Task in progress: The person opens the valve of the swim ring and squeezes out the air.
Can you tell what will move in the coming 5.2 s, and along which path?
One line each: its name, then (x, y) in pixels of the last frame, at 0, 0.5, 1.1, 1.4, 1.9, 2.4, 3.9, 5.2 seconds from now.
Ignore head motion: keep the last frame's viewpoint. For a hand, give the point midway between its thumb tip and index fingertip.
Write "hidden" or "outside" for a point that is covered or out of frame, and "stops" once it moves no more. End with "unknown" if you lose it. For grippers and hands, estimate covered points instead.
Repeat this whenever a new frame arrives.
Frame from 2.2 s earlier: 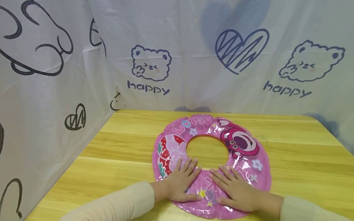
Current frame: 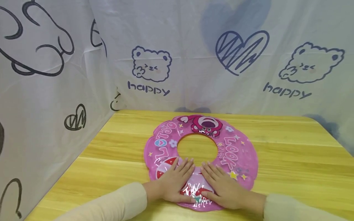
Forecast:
left hand: (193, 178) (189, 174) (180, 163) (179, 153) (177, 142) (177, 140) (180, 139) (180, 138)

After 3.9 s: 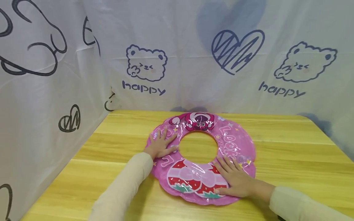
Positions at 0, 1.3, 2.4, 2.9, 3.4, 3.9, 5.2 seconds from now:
pink inflatable swim ring: (200, 158) (200, 161) (199, 162) (199, 162) (199, 163) (199, 163) (208, 159)
left hand: (177, 139) (177, 138) (193, 126) (212, 130) (224, 140) (225, 147) (198, 154)
right hand: (211, 171) (216, 176) (217, 176) (218, 176) (218, 176) (218, 176) (211, 174)

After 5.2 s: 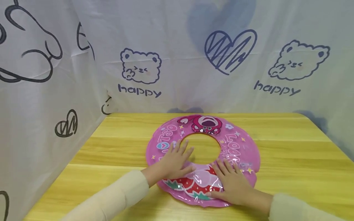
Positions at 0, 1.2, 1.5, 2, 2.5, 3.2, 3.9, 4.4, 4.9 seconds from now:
pink inflatable swim ring: (203, 159) (203, 159) (200, 155) (197, 154) (199, 155) (202, 158) stops
left hand: (193, 155) (179, 160) (171, 153) (180, 160) unknown
right hand: (206, 174) (204, 172) (200, 167) (217, 141) (219, 149) (220, 167) (219, 151) (223, 144) (220, 147)

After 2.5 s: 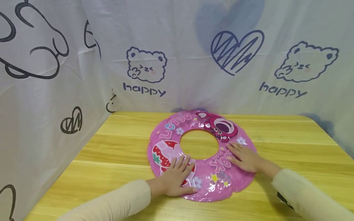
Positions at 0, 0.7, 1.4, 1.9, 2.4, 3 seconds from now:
right hand: (224, 150) (224, 168) (223, 151) (228, 144) (225, 148) (214, 163)

